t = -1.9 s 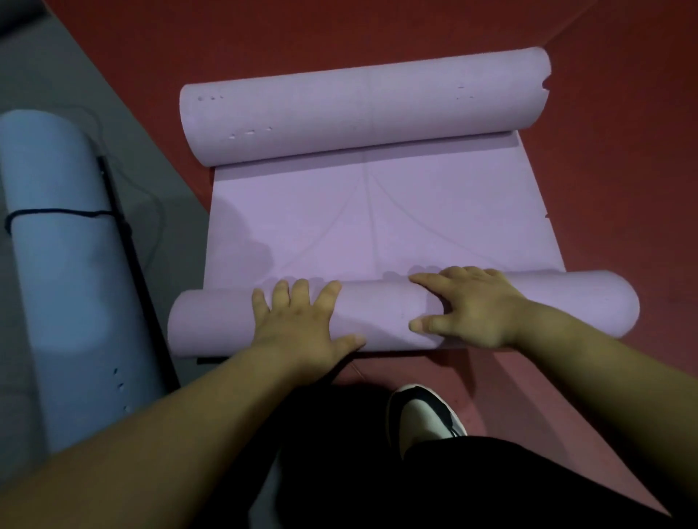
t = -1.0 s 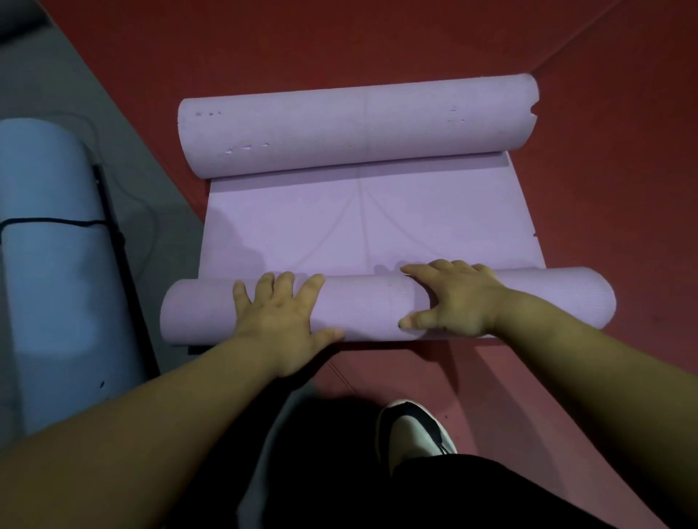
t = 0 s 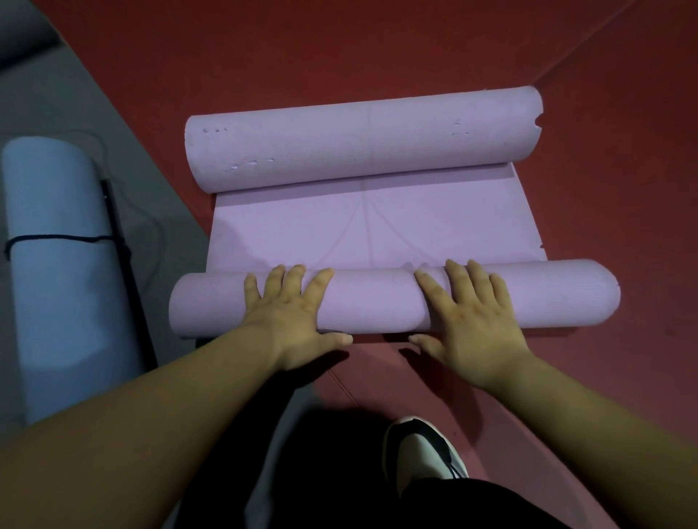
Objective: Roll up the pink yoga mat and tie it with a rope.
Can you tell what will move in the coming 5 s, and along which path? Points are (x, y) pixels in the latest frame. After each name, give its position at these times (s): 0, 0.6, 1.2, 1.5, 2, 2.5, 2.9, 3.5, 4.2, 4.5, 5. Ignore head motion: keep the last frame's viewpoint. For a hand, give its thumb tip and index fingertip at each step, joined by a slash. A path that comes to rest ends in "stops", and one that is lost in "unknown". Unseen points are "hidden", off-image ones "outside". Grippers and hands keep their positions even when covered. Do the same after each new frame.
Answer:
pink yoga mat: (374, 220) (375, 215) (384, 280) (383, 322) (377, 295) (378, 295) (376, 290) (375, 283) (373, 271) (381, 278) (394, 393)
left hand: (350, 336)/(326, 265) (349, 323)/(329, 252) (344, 399)/(335, 317) (344, 415)/(330, 336) (342, 379)/(329, 317) (338, 370)/(323, 318) (341, 394)/(320, 328) (339, 370)/(315, 308) (331, 351)/(318, 269) (328, 359)/(319, 280) (331, 515)/(330, 416)
right hand: (412, 337)/(426, 275) (413, 325)/(420, 257) (425, 402)/(405, 318) (423, 400)/(405, 320) (402, 375)/(408, 325) (395, 382)/(407, 324) (394, 372)/(406, 318) (399, 361)/(398, 286) (407, 344)/(395, 266) (414, 355)/(393, 276) (450, 490)/(406, 390)

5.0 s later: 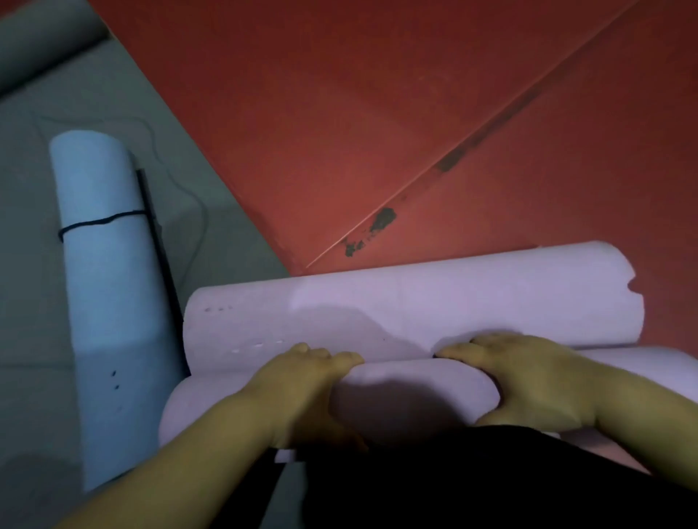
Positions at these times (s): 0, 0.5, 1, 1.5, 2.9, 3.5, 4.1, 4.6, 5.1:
pink yoga mat: (420, 349) (417, 339) (411, 316) (406, 296) (406, 264) (419, 309) (422, 351) (413, 336) (410, 324)
left hand: (362, 448)/(360, 370) (366, 348)/(347, 302) (352, 305)/(337, 266) (377, 315)/(358, 276) (369, 342)/(347, 253) (366, 377)/(359, 294) (370, 408)/(362, 332) (359, 338)/(341, 283) (363, 327)/(343, 278)
right hand: (471, 432)/(431, 348) (439, 334)/(433, 294) (419, 313)/(426, 272) (421, 286)/(423, 255) (417, 291)/(418, 245) (450, 357)/(420, 279) (431, 336)/(419, 292) (410, 319)/(413, 290) (406, 304)/(414, 258)

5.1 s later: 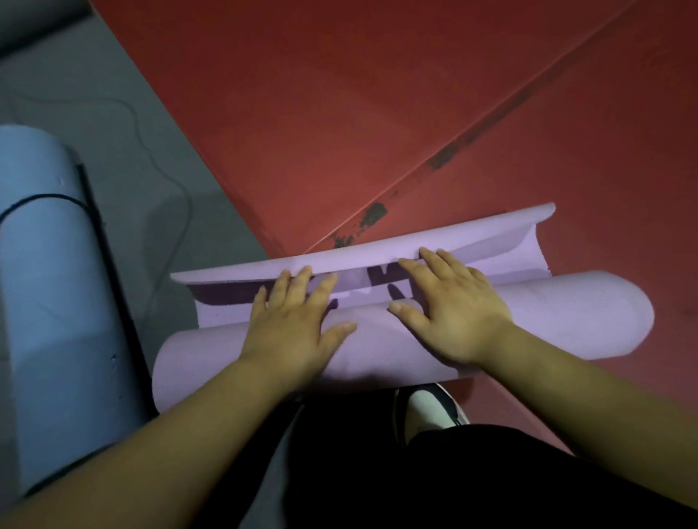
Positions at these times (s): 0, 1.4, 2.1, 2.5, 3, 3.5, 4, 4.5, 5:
pink yoga mat: (398, 322) (393, 296) (393, 312) (380, 343) (350, 358) hidden hidden hidden hidden
left hand: (350, 323)/(331, 273) (365, 339)/(332, 260) (363, 362)/(326, 284) (222, 329)/(172, 320) (198, 356)/(176, 346) unknown
right hand: (394, 301)/(404, 255) (417, 252)/(427, 224) (425, 278)/(438, 279) (311, 317)/(332, 308) (236, 344)/(251, 314) unknown

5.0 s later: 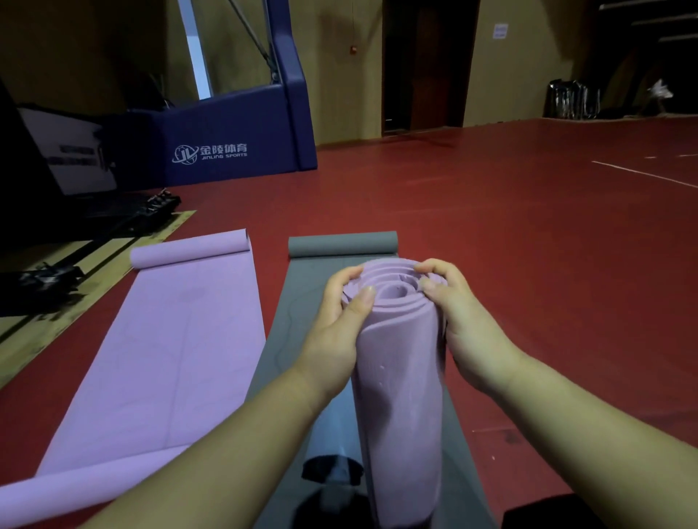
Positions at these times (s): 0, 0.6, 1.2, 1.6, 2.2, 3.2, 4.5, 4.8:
pink yoga mat: (401, 398) (380, 405) (233, 456) outside outside (391, 385) (395, 381) (394, 378)
black rope loop: hidden hidden hidden outside outside (378, 269) (382, 269) (387, 262)
left hand: (371, 289)/(370, 270) (350, 291)/(353, 276) (77, 389)/(96, 376) outside outside (366, 285)/(365, 297) (373, 323)/(371, 296) (373, 317)/(354, 293)
right hand: (417, 279)/(408, 271) (369, 343)/(373, 286) (107, 420)/(110, 387) outside outside (400, 328)/(392, 266) (425, 262)/(419, 246) (427, 258)/(417, 250)

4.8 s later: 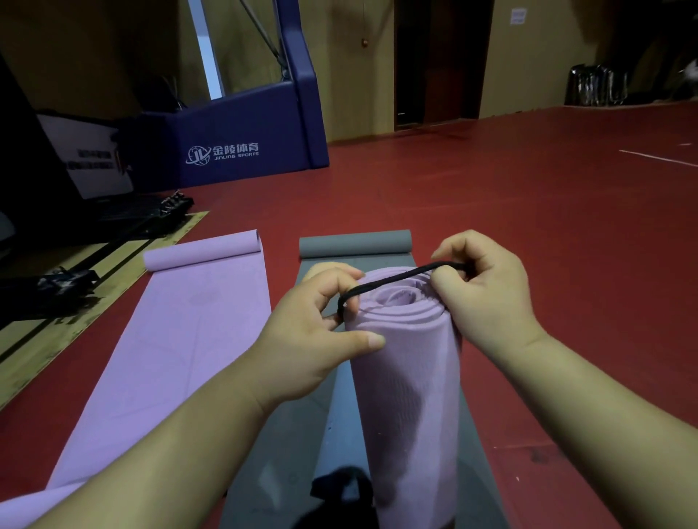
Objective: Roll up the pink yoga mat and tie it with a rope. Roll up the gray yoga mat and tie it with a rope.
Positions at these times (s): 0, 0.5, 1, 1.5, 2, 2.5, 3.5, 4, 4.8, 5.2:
pink yoga mat: (407, 409) (413, 404) (397, 391) (389, 392) (382, 401) (388, 405) (540, 375) stops
black rope loop: (398, 277) (404, 281) (393, 277) (387, 314) (382, 376) (389, 411) (523, 332) stops
rolled blue yoga mat: (342, 420) (342, 420) (342, 420) (342, 420) hidden hidden (366, 383) (356, 384) (509, 376) (490, 376)
left hand: (381, 344)/(359, 316) (383, 326)/(371, 314) (371, 333)/(341, 302) (357, 327)/(346, 304) (357, 427)/(330, 330) (371, 452)/(340, 354) (361, 392)/(344, 366) (340, 412)/(322, 398) (470, 397)/(452, 380) (353, 497)/(355, 471)
right hand: (445, 273)/(433, 263) (451, 265)/(447, 253) (426, 280)/(431, 261) (398, 322)/(433, 297) (406, 424)/(416, 321) (405, 446)/(424, 341) (443, 392)/(451, 366) (363, 418)/(372, 405) (525, 387)/(536, 371) (394, 525)/(392, 500)

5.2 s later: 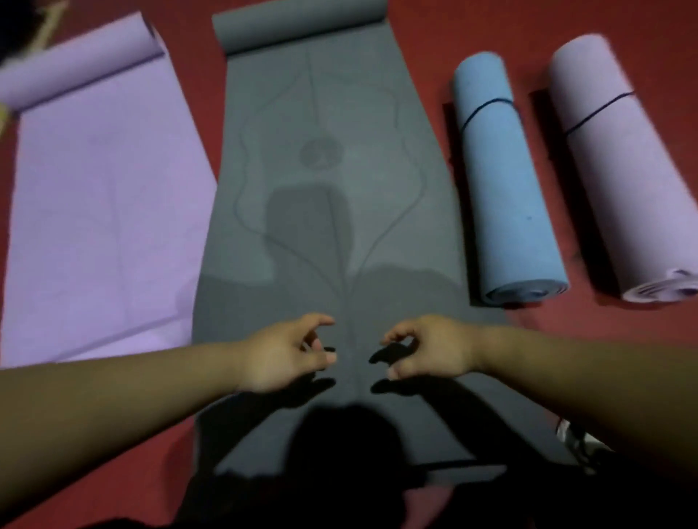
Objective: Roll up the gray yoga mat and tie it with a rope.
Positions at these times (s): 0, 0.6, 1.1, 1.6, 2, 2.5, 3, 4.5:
gray yoga mat: (327, 202) (301, 224) (297, 152) outside (285, 164) (299, 216) (300, 231) (313, 240)
left hand: (334, 359)/(334, 325) (293, 464)/(308, 441) (182, 218)/(218, 183) unknown
right hand: (389, 375)/(384, 344) (400, 436)/(384, 415) (386, 177)/(389, 152) unknown

